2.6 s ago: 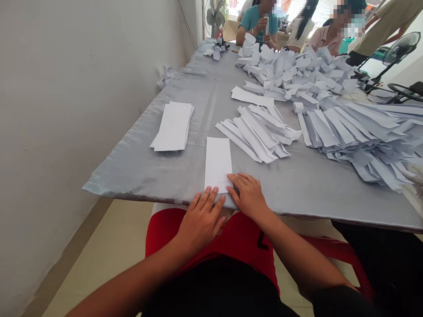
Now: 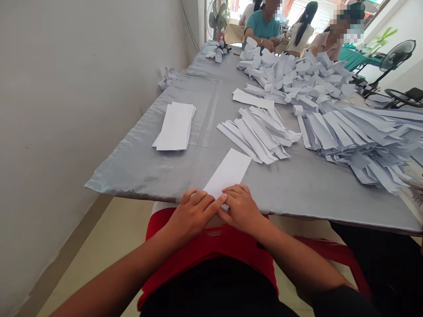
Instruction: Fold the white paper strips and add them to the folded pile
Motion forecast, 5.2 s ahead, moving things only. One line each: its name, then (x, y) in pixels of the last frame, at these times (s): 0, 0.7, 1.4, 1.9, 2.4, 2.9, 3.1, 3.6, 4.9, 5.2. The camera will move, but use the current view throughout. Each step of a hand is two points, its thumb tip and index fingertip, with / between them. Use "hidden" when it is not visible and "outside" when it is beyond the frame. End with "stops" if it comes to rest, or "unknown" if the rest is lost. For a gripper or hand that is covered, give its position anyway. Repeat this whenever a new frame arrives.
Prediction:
left hand: (212, 208)/(228, 199) (196, 194)/(198, 197) (211, 206)/(219, 200) (219, 214)/(218, 193) (219, 212)/(219, 192) (202, 208)/(202, 190) (202, 208)/(203, 191) (213, 183)/(210, 175) (210, 188)/(222, 178) (211, 189)/(223, 179)
right hand: (215, 206)/(217, 205) (245, 192)/(241, 191) (244, 184)/(240, 180) (235, 199)/(228, 187) (234, 204)/(234, 186) (257, 201)/(258, 184) (261, 198)/(260, 185) (236, 183)/(235, 167) (237, 188)/(223, 180) (237, 188)/(223, 180)

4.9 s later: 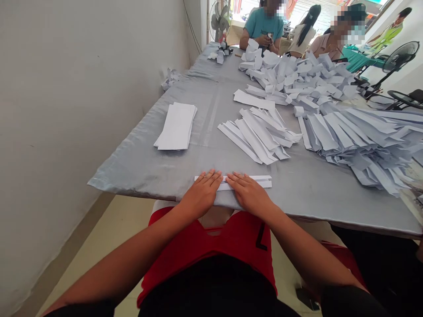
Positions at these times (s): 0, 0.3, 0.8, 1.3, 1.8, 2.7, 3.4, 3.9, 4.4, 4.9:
white paper strip: (231, 182) (232, 182) (231, 183) (232, 182) (229, 186) (221, 208) (223, 217) (222, 212) (222, 213) (225, 194)
left hand: (210, 187)/(223, 178) (211, 188)/(223, 179) (206, 189)/(216, 179) (191, 191)/(199, 179) (194, 185)/(200, 173) (222, 172)/(216, 178) (217, 179)/(216, 180) (219, 180)/(217, 177) (219, 179)/(218, 172) (203, 162)/(205, 164)
right hand: (237, 188)/(223, 180) (237, 187)/(223, 179) (240, 186)/(232, 179) (269, 185)/(263, 176) (241, 192)/(241, 174) (223, 175)/(227, 180) (227, 180)/(225, 178) (227, 180)/(225, 178) (223, 183)/(221, 170) (254, 164)/(245, 156)

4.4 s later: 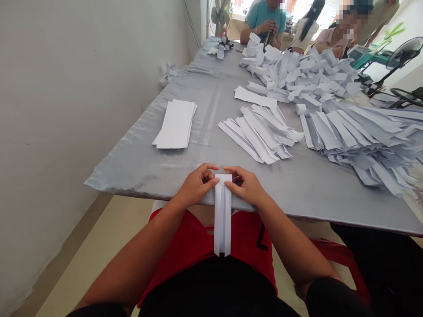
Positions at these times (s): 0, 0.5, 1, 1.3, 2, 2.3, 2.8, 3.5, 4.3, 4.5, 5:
white paper strip: (223, 214) (225, 194) (263, 133) (262, 137) (262, 137) (262, 137) hidden hidden hidden hidden hidden
white paper strip: (176, 124) (176, 124) (176, 124) (176, 124) (177, 124) (179, 129) (219, 163) stops
left hand: (219, 179)/(219, 172) (203, 162)/(205, 163) (194, 161)/(197, 164) (182, 152)/(180, 143) (174, 145)/(173, 150) (186, 151)/(188, 155) (224, 186)/(225, 187) (224, 209)/(225, 194) (221, 210)/(222, 196) stops
right hand: (224, 183)/(221, 170) (256, 164)/(246, 155) (272, 152)/(277, 146) (267, 161)/(264, 157) (271, 162)/(265, 160) (271, 161)/(266, 160) (227, 189)/(223, 185) (228, 184)/(224, 183) (228, 183)/(224, 182) (228, 183)/(224, 183) (229, 186)/(224, 181)

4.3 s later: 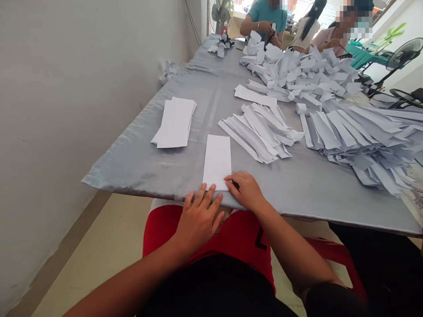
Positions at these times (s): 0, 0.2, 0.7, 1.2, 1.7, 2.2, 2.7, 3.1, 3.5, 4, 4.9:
white paper strip: (217, 162) (218, 162) (217, 162) (217, 163) (217, 163) (217, 163) (217, 163) (216, 164) (221, 180) (233, 191) (238, 185)
left hand: (220, 209)/(222, 195) (219, 208)/(221, 195) (219, 210)/(221, 195) (218, 213)/(221, 195) (216, 202)/(217, 191) (211, 202)/(213, 192) (202, 200)/(204, 194) (220, 196)/(225, 184) (218, 213)/(234, 213) (203, 203)/(204, 211) (200, 193)/(206, 198)
right hand: (227, 182)/(223, 181) (227, 182)/(223, 182) (228, 185)/(223, 180) (235, 195)/(229, 191) (236, 195)/(230, 191) (228, 198)/(221, 193) (235, 197)/(227, 193) (234, 198)/(227, 194) (236, 203)/(231, 191) (244, 200)/(244, 201) (250, 192)/(249, 196)

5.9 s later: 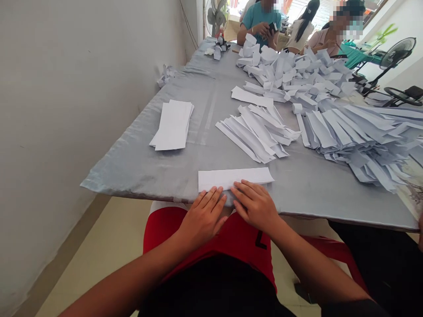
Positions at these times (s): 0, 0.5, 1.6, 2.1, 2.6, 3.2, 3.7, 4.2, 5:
left hand: (225, 214)/(226, 197) (222, 213)/(226, 196) (208, 202)/(206, 189) (216, 186)/(216, 172) (216, 186)/(222, 179) (213, 191)/(224, 181) (213, 191)/(224, 181) (201, 189)/(211, 179) (198, 190)/(209, 177)
right hand: (237, 199)/(231, 190) (235, 201)/(229, 187) (265, 193)/(263, 186) (244, 182)/(243, 169) (244, 184)/(243, 175) (245, 184)/(240, 173) (234, 190)/(225, 178) (251, 187)/(246, 177) (234, 188)/(231, 174)

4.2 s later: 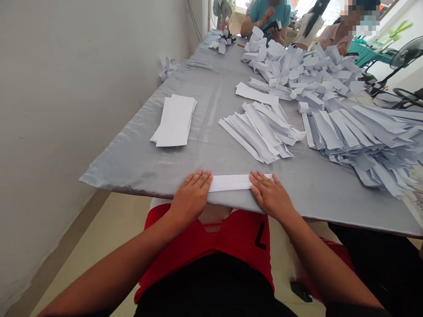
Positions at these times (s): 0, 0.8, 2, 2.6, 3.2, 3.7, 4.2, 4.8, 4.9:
white paper strip: (236, 182) (235, 181) (238, 187) (237, 184) (221, 200) (225, 215) (220, 205) (214, 211) (210, 204)
left hand: (201, 188)/(212, 177) (198, 189)/(209, 175) (210, 184)/(206, 169) (214, 171)/(205, 152) (220, 163)/(215, 165) (215, 169)/(214, 168) (218, 169)/(214, 164) (220, 168)/(218, 160) (215, 161)/(215, 157)
right hand: (252, 186)/(247, 176) (235, 187)/(232, 173) (238, 196)/(236, 177) (236, 188)/(231, 174) (221, 166)/(222, 169) (226, 167)/(224, 167) (224, 168)/(222, 165) (221, 175)/(215, 161) (232, 168)/(222, 157)

